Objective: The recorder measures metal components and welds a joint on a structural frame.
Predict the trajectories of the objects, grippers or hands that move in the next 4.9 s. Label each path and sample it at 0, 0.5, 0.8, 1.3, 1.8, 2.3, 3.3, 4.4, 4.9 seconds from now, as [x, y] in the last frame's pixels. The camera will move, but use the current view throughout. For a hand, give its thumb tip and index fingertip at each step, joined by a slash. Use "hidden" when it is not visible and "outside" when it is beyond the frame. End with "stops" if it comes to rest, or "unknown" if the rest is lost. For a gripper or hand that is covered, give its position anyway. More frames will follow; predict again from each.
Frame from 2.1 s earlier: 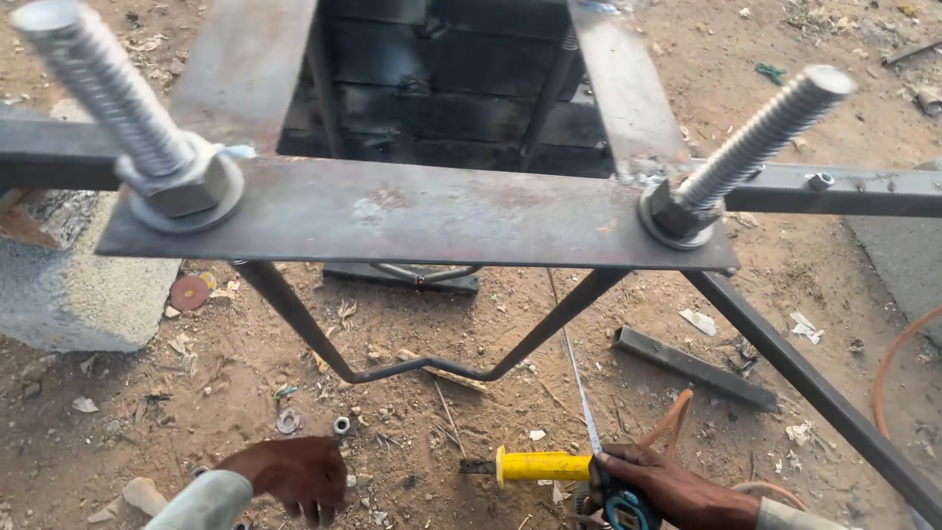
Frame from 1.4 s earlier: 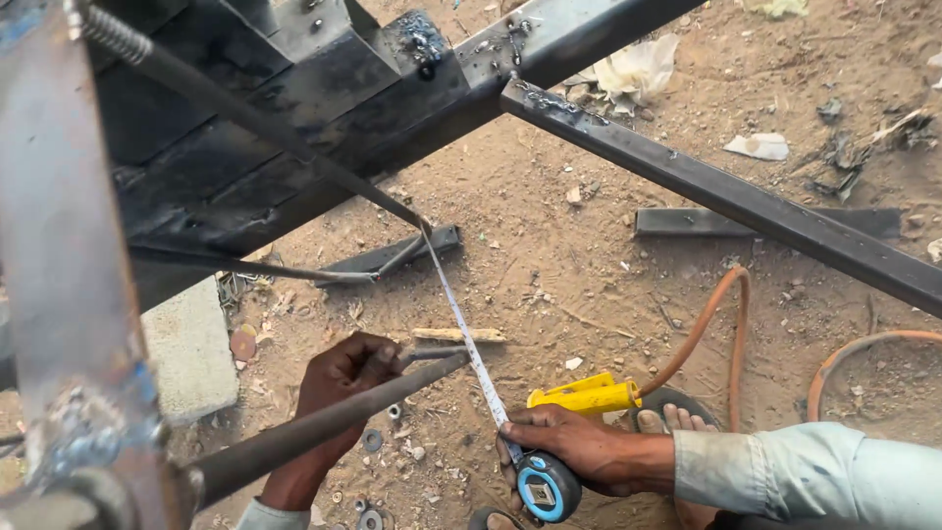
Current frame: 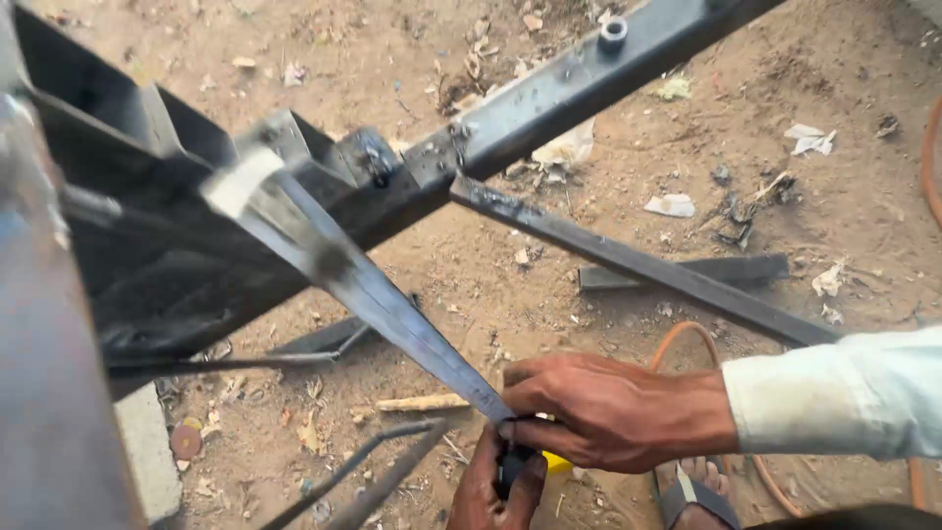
blue and black tape measure: [515, 465] outside hidden hidden hidden hidden outside outside outside
right hand: [510, 431]/[501, 414] [223, 164]/[209, 106] unknown

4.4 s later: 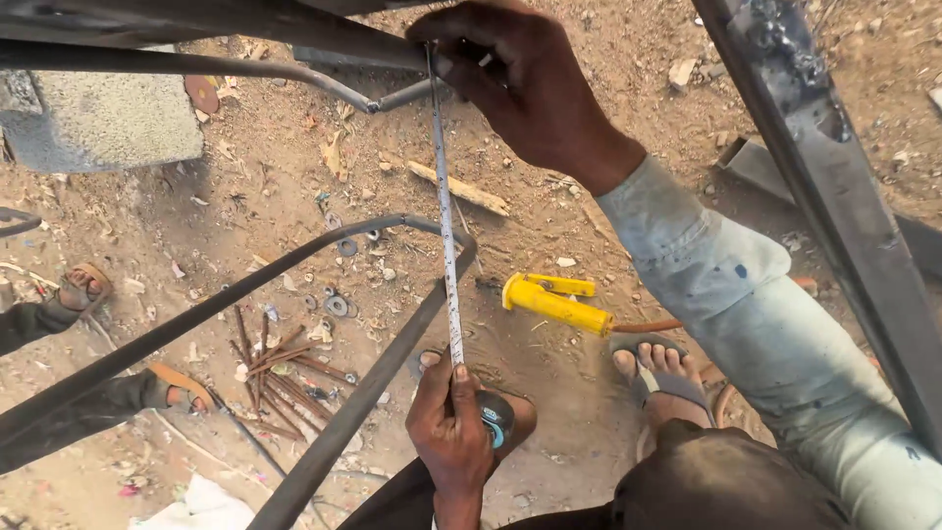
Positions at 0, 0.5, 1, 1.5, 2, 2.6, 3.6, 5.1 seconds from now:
blue and black tape measure: [490, 421] [489, 416] [491, 412] [495, 412] [498, 407] [499, 406] [451, 436] [454, 343]
left hand: [462, 371]/[461, 349] [469, 360]/[467, 343] [468, 360]/[462, 341] [473, 361]/[471, 341] [481, 357]/[478, 339] [485, 359]/[482, 343] [467, 363]/[475, 350] [424, 380]/[422, 358]
right hand: [443, 56]/[423, 30] [443, 51]/[427, 28] [446, 46]/[428, 20] [451, 44]/[439, 26] [456, 28]/[442, 13] [467, 32]/[449, 10] [565, 117]/[547, 113] [532, 314]/[520, 300]

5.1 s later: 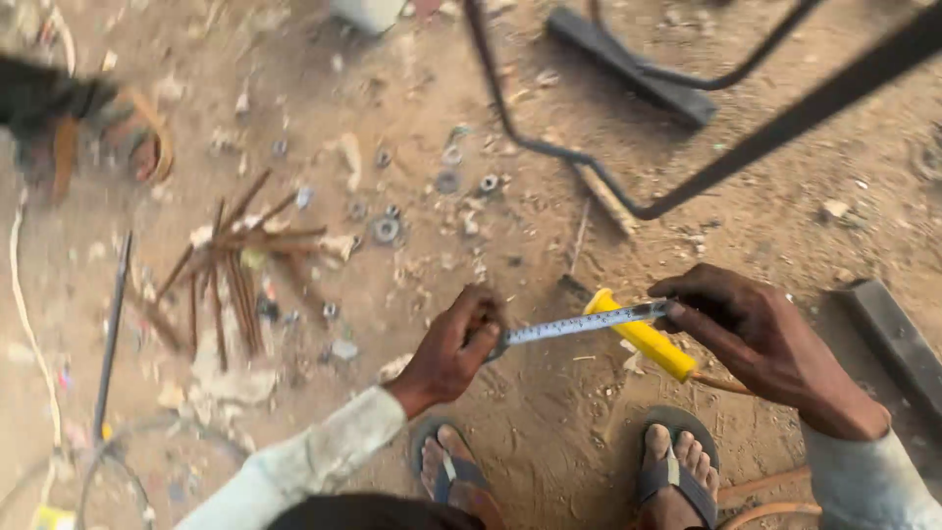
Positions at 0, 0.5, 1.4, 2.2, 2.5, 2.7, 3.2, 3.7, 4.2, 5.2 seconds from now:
blue and black tape measure: [493, 342] [361, 386] [350, 377] [350, 377] [350, 377] [350, 377] [350, 377] [350, 377] hidden hidden
short rusty rebar rod: hidden [217, 284] [179, 328] [701, 366] [758, 182] [760, 152] [754, 147] [745, 140] [671, 238] [715, 166]
left hand: [496, 334]/[500, 316] [323, 402]/[306, 393] [191, 330]/[200, 319] [664, 400]/[659, 391] [649, 275]/[634, 279] [662, 267]/[647, 274] [668, 147]/[658, 164] [657, 190]/[646, 190] [687, 201]/[695, 155] [690, 213]/[681, 197]
right hand: [661, 324]/[644, 310] [516, 434]/[498, 386] [696, 451]/[684, 387] [699, 361]/[676, 364] [795, 173]/[758, 202] [790, 131]/[755, 156] [777, 132]/[749, 156] [766, 132]/[739, 151] [739, 151]/[710, 156] [704, 163]/[697, 189]

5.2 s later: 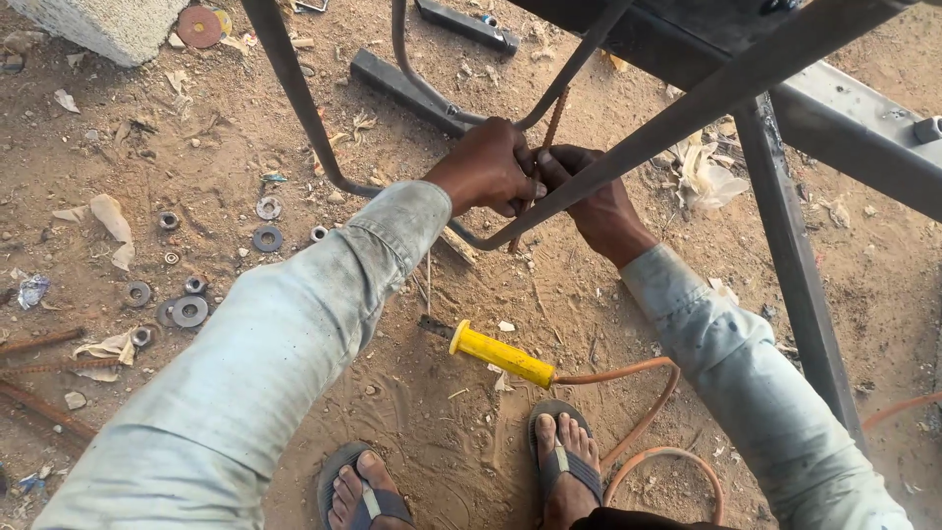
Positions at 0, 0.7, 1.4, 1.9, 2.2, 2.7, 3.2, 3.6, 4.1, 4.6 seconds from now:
yellow electrode holder with orange cable: [499, 355] [499, 355] [499, 355] [499, 355] [498, 350] [569, 413] [658, 392] [654, 311] [629, 266] [634, 263]
short rusty rebar rod: [539, 168] [550, 159] [535, 218] [533, 228] [547, 170] [546, 173] [513, 245] [522, 222] stops
left hand: [535, 195]/[526, 185] [553, 188]/[545, 178] [555, 188]/[549, 177] [555, 196]/[546, 184] [550, 199]/[537, 186] [553, 205]/[537, 188] [520, 202]/[512, 192] [536, 208]/[524, 201] [540, 206]/[532, 189] [540, 202]/[531, 182]
right hand: [542, 156]/[534, 180] [549, 164]/[543, 160] [556, 157]/[537, 159] [566, 176]/[542, 174] [519, 357]/[517, 313] [581, 436]/[579, 399] [665, 411]/[677, 379] [677, 316]/[686, 281] [662, 259]/[649, 234] [668, 254]/[656, 224]

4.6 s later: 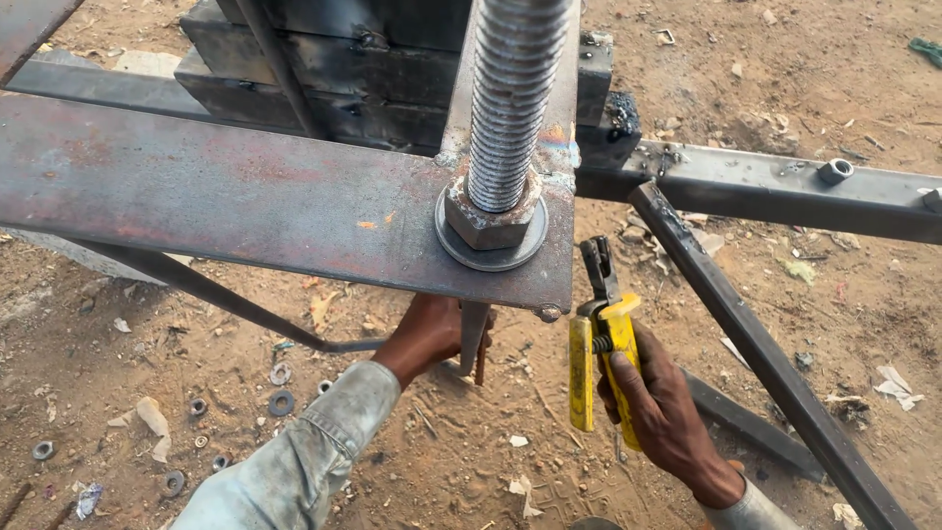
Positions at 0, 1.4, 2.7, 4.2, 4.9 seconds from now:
yellow electrode holder with orange cable: [615, 361] [609, 362] [611, 360] [539, 435] [539, 435]
left hand: [496, 330]/[487, 313] [500, 322]/[488, 326] [502, 309]/[492, 309] [500, 325]/[491, 316] [472, 370]/[477, 365]
right hand: [617, 358]/[606, 329] [605, 361]/[596, 329] [610, 355]/[598, 326] [524, 371]/[515, 347] [501, 330]/[495, 329]

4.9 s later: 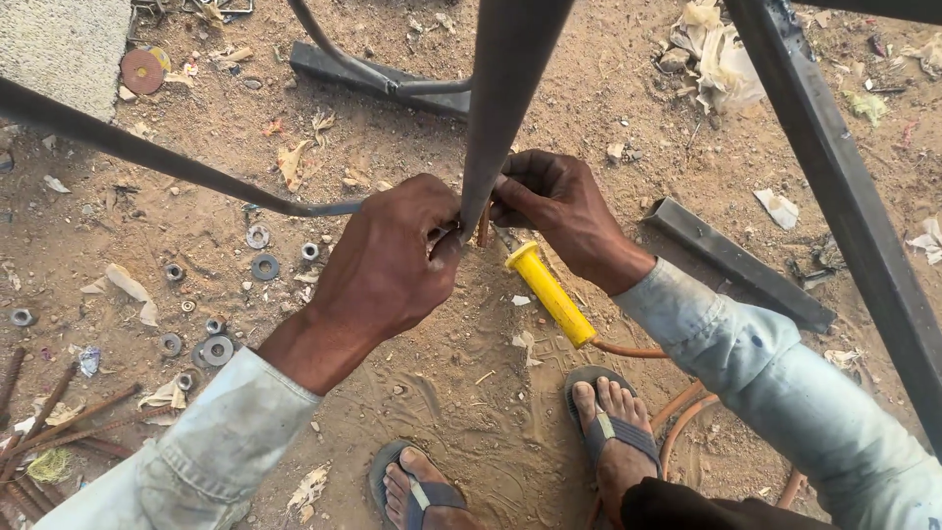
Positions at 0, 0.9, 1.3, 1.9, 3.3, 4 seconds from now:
blue and black tape measure: hidden hidden hidden outside [499, 374] [451, 381]
short rusty rebar rod: [484, 221] [482, 231] [498, 139] [481, 151] stops
left hand: [460, 237]/[466, 231] [458, 236]/[470, 233] [402, 259]/[431, 207] outside/[137, 529] [496, 410]/[491, 288] [472, 405]/[458, 339]
right hand: [497, 183]/[488, 182] [495, 188]/[490, 188] [494, 197]/[491, 197] [552, 211]/[541, 207] [513, 342]/[500, 342] [653, 225]/[649, 217]

